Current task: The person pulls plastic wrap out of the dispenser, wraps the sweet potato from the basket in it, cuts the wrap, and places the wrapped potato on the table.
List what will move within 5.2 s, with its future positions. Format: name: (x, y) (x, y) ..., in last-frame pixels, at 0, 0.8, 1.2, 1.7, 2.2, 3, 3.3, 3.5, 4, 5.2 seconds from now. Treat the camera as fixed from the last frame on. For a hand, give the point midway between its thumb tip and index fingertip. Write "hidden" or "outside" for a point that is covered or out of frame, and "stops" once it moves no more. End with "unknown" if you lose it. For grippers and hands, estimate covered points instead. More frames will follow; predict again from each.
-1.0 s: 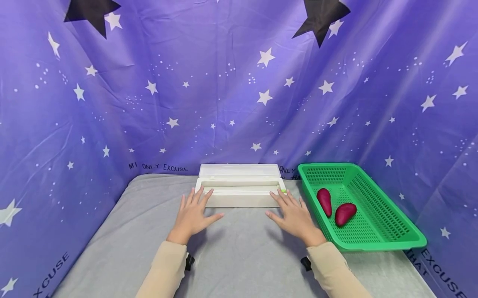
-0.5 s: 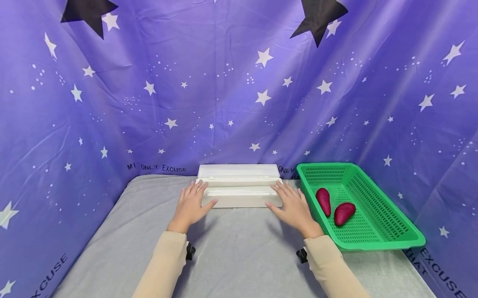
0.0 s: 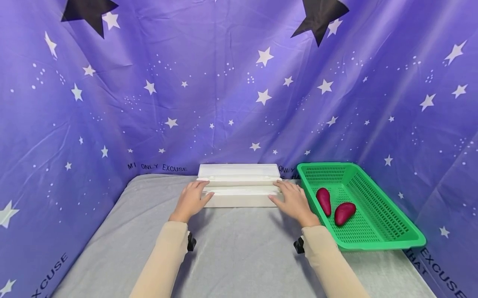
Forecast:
clear plastic wrap: (240, 190) (240, 190) (240, 190) (240, 189) (240, 188) (240, 183) (240, 182) (240, 182) (240, 180) (240, 175)
left hand: (214, 188) (215, 188) (214, 190) (213, 190) (212, 188) (212, 181) (212, 178) (212, 177) (211, 177) (209, 167)
right hand: (275, 190) (276, 191) (276, 192) (275, 191) (276, 189) (276, 184) (277, 180) (277, 179) (277, 177) (280, 166)

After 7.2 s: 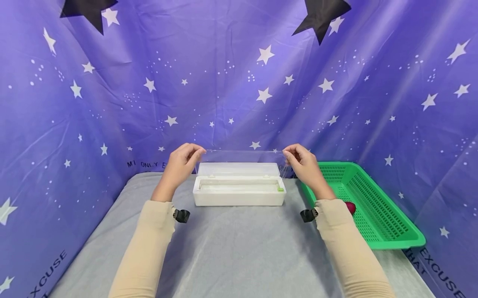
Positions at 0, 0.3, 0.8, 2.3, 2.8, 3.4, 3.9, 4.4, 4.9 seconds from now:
clear plastic wrap: (242, 166) (242, 165) (243, 163) (243, 168) (244, 176) (243, 192) (243, 201) (243, 209) (242, 218)
left hand: (207, 152) (206, 151) (204, 148) (203, 156) (206, 164) (210, 179) (210, 191) (209, 201) (209, 218)
right hand: (288, 153) (288, 152) (291, 148) (295, 158) (294, 168) (289, 180) (285, 194) (283, 207) (281, 225)

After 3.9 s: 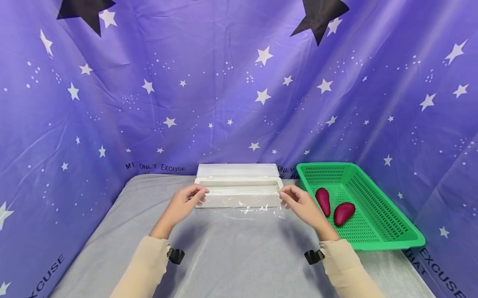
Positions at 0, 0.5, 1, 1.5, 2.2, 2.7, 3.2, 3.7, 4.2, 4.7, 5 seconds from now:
clear plastic wrap: (243, 202) (243, 210) (243, 217) (242, 223) (243, 229) (242, 234) (248, 239) stops
left hand: (209, 193) (208, 202) (208, 220) (208, 238) (207, 254) (207, 258) (208, 245) (210, 233) (215, 222) (223, 219) (226, 220)
right hand: (284, 195) (283, 208) (281, 227) (281, 245) (280, 257) (277, 260) (278, 247) (281, 235) (291, 220) (309, 197) (318, 188)

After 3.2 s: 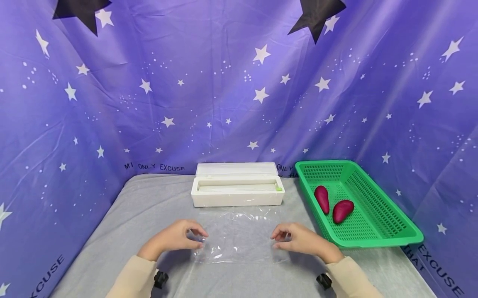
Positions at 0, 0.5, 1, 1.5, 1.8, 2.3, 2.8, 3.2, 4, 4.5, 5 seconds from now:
left hand: (207, 244) (209, 232) (214, 221) (222, 218) (225, 220) (229, 221) (234, 223) (243, 224) (254, 225) (256, 223) (258, 218)
right hand: (277, 246) (280, 234) (290, 218) (308, 195) (317, 187) (322, 184) (327, 186) (327, 191) (330, 200) (331, 197) (331, 192)

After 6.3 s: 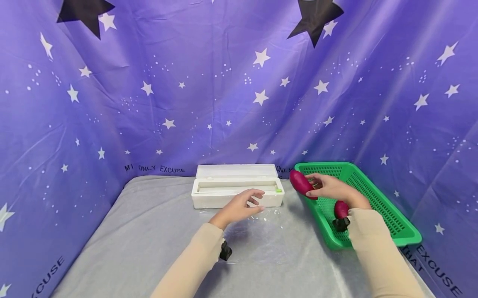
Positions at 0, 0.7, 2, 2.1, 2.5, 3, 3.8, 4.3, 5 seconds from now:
purple sweet potato: (302, 185) (282, 199) (259, 212) (258, 213) (250, 219) (242, 231) (241, 246) stops
left hand: (268, 201) (275, 196) (257, 211) (256, 213) (247, 218) (239, 232) (237, 248) (237, 250) (225, 244)
right hand: (310, 186) (290, 202) (273, 217) (272, 219) (264, 224) (256, 235) (254, 250) (255, 252) (266, 249)

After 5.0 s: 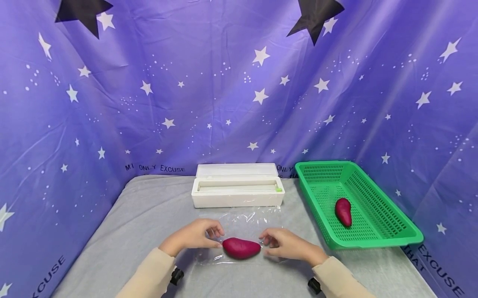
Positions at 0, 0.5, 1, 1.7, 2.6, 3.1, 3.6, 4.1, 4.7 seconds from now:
purple sweet potato: (241, 248) (241, 248) (241, 248) (241, 248) (241, 243) (242, 239) (246, 241) (244, 238) (243, 235)
clear plastic wrap: (241, 229) (241, 229) (241, 228) (241, 226) (241, 224) (240, 220) (240, 218) stops
left hand: (224, 244) (221, 264) (221, 262) (223, 249) (227, 240) (225, 236) (241, 240) stops
right hand: (266, 248) (271, 265) (270, 265) (268, 252) (265, 244) (265, 242) (264, 243) (266, 235) (250, 238)

